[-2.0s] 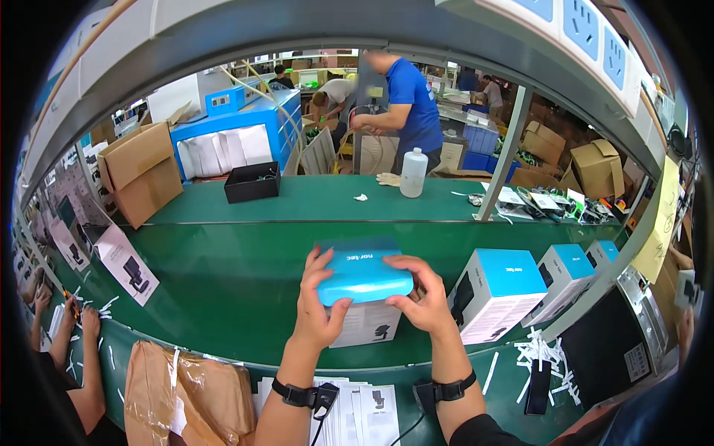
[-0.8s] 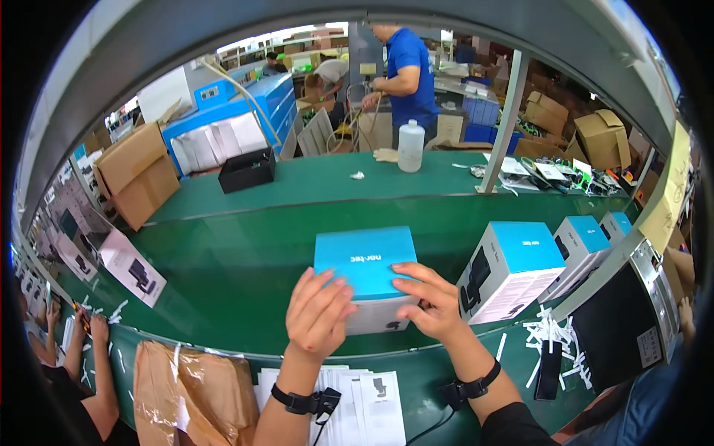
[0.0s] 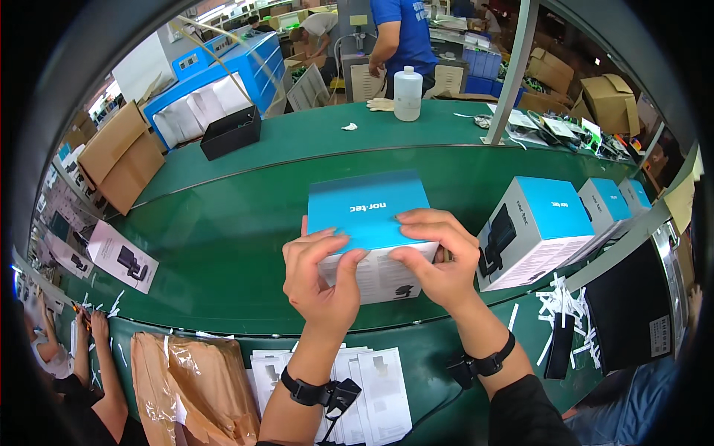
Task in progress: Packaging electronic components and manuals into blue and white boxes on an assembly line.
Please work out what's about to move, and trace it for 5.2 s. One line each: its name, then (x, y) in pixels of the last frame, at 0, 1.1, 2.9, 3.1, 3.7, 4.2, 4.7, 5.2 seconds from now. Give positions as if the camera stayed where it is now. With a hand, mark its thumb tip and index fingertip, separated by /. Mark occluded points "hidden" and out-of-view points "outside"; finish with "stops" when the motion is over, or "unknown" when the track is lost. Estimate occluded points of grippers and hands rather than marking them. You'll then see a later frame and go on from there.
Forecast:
blue and white product box: (368, 234) (412, 220) stops
left hand: (358, 247)/(343, 242) (377, 371)/(356, 311) (328, 342)/(308, 320) stops
right hand: (393, 253)/(405, 230) (432, 350)/(423, 346) (399, 330)/(400, 320) (396, 330)/(397, 318) stops

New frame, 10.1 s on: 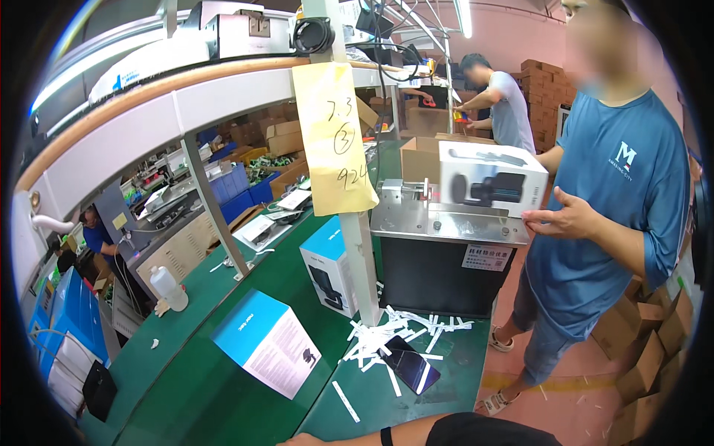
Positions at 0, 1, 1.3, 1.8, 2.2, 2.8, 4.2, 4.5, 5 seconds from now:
right hand: outside outside outside outside outside outside (270, 432)/(256, 421) outside/(120, 438) outside/(110, 441)

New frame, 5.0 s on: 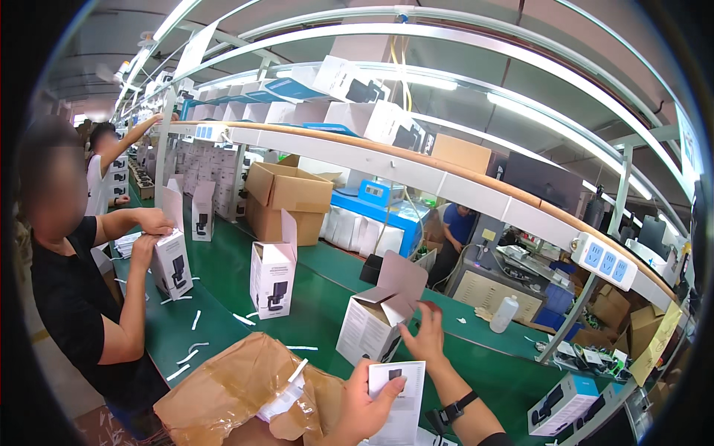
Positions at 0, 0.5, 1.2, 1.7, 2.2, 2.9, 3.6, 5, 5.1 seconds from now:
blue and white product box: (377, 323) (380, 329) (387, 329) (387, 329) (387, 329) (397, 333) (399, 336) (450, 380) (453, 379)
white instruction manual: (396, 401) (404, 404) (349, 364) (386, 257) (401, 269) hidden hidden hidden hidden
left hand: (404, 380)/(388, 374) (408, 394)/(394, 378) (335, 345)/(317, 335) (386, 257)/(384, 249) (393, 267)/(397, 259) (382, 290)/(390, 268) (383, 294)/(385, 277) (444, 356)/(446, 338) (443, 359)/(450, 348)
right hand: (399, 326)/(420, 302) (384, 294)/(385, 291) (485, 384)/(486, 387) (507, 436)/(503, 441) (496, 440)/(493, 445) (487, 444)/outside outside (478, 360)/(485, 351) (482, 365)/(486, 356)

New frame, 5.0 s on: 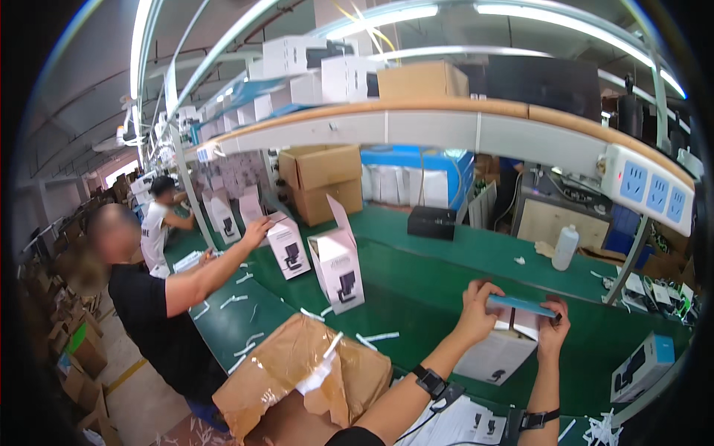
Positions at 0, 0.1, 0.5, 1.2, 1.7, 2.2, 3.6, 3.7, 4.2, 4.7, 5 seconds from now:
blue and white product box: (502, 340) (503, 340) (501, 333) (508, 330) (510, 340) (529, 339) (534, 346) (540, 347) stops
left hand: (490, 316)/(490, 296) (487, 320)/(492, 309) (485, 337)/(487, 320) (482, 325)/(478, 312) (499, 353)/(488, 308) (499, 340)/(503, 316) (512, 359)/(507, 351) (518, 354)/(513, 350) (536, 358)/(527, 349) (521, 357)/(523, 342) (520, 363)/(531, 346)
right hand: (531, 316)/(537, 303) (533, 323)/(537, 312) (503, 358)/(517, 332) (518, 342)/(532, 330) (537, 339)/(545, 336) (538, 349)/(556, 326) (539, 372)/(551, 363) (547, 364)/(559, 358) (564, 361)/(569, 357) (567, 360)/(568, 357) (575, 353)/(575, 349)

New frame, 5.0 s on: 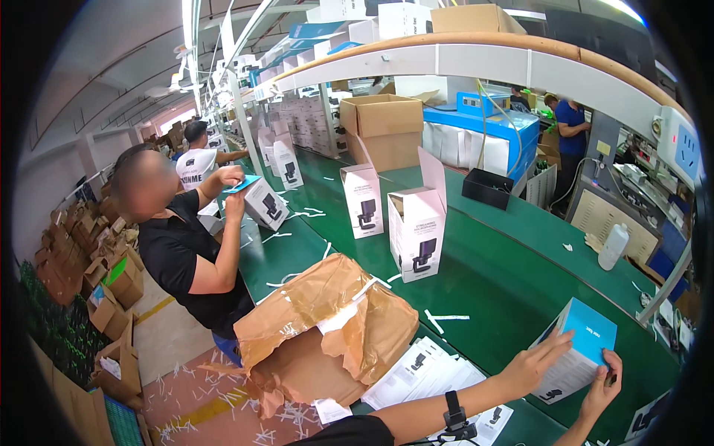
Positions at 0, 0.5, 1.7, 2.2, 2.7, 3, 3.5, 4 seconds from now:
blue and white product box: (571, 350) (588, 349) (616, 369) stops
blue and white product box: (417, 231) (417, 231) (428, 239) (423, 244) (471, 243) (477, 254) stops
white instruction manual: (411, 372) (411, 372) (411, 372) (411, 372) hidden hidden hidden (422, 225)
left hand: (548, 358)/(565, 341) (565, 354)/(579, 332) (498, 387)/(500, 382) (478, 396)/(496, 375) (407, 249)/(417, 236) (462, 394)/(477, 373) (456, 366)/(472, 358) (398, 203)/(390, 189)
right hand: (602, 364)/(603, 360) (609, 357)/(616, 351) (426, 201)/(428, 200) (422, 200)/(421, 201) (417, 253)/(415, 237) (541, 342)/(546, 333) (587, 374)/(589, 368) (611, 387)/(611, 383)

